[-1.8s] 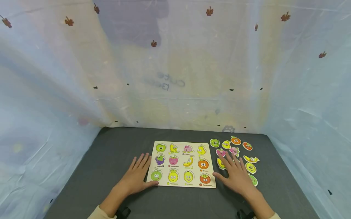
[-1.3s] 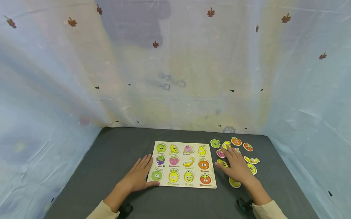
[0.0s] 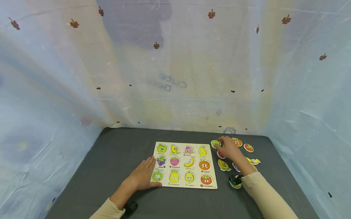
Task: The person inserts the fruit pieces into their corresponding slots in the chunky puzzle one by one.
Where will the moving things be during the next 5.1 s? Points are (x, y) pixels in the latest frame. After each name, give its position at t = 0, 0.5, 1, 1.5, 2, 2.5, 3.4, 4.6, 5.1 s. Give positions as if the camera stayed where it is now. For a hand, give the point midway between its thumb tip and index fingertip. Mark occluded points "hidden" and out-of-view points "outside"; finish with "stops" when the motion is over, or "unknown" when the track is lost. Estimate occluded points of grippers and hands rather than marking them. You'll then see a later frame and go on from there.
green apple puzzle piece: (216, 144) (215, 144) (215, 144) (214, 142) (203, 140) (189, 142) (175, 147) (163, 146) (161, 147)
right hand: (214, 145) (215, 145) (215, 145) (214, 143) (203, 142) (189, 144) (173, 148) (162, 147) (159, 148)

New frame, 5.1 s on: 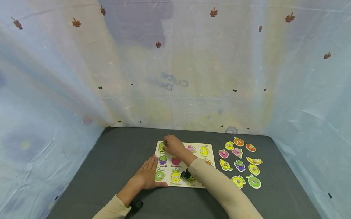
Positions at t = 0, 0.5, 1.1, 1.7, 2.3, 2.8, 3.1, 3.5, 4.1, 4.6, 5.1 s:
right hand: (161, 147) (161, 148) (166, 147) (177, 144) (189, 146) (203, 148) (209, 152) (220, 159) (222, 165) stops

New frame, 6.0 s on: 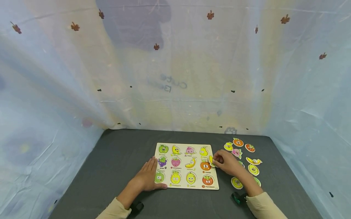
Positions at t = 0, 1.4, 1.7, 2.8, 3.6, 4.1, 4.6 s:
yellow mango puzzle piece: (212, 161) (194, 155) (190, 154) (182, 148) (177, 148) stops
right hand: (211, 162) (193, 157) (190, 157) (180, 150) (175, 149) stops

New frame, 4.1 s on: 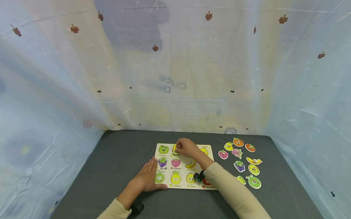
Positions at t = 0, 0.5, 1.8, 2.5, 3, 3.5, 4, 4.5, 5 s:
right hand: (174, 150) (173, 151) (176, 152) (185, 151) (192, 151) (201, 152) (212, 154) (219, 154) (227, 152)

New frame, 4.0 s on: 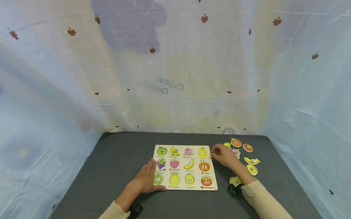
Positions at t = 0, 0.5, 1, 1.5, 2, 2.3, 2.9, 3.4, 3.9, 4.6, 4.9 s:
pink peach puzzle piece: (236, 153) (236, 153) (236, 153) (236, 153) (234, 154) (234, 153) (234, 153) (231, 152) (224, 152) (214, 151) (211, 151)
right hand: (210, 155) (217, 154) (225, 152) (232, 151) (233, 153) (233, 153) (234, 153) (231, 152) (224, 153) (214, 152) (210, 153)

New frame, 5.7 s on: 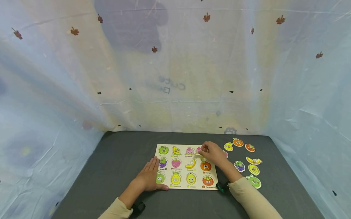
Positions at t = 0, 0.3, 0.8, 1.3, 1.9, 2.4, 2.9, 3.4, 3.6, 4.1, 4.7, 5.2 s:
pink peach puzzle piece: (200, 150) (196, 149) (191, 150) stops
right hand: (198, 153) (194, 152) (190, 152) (188, 152) (188, 152) (188, 152) (189, 153) (193, 154) (197, 153) (208, 150) (219, 147) (227, 145)

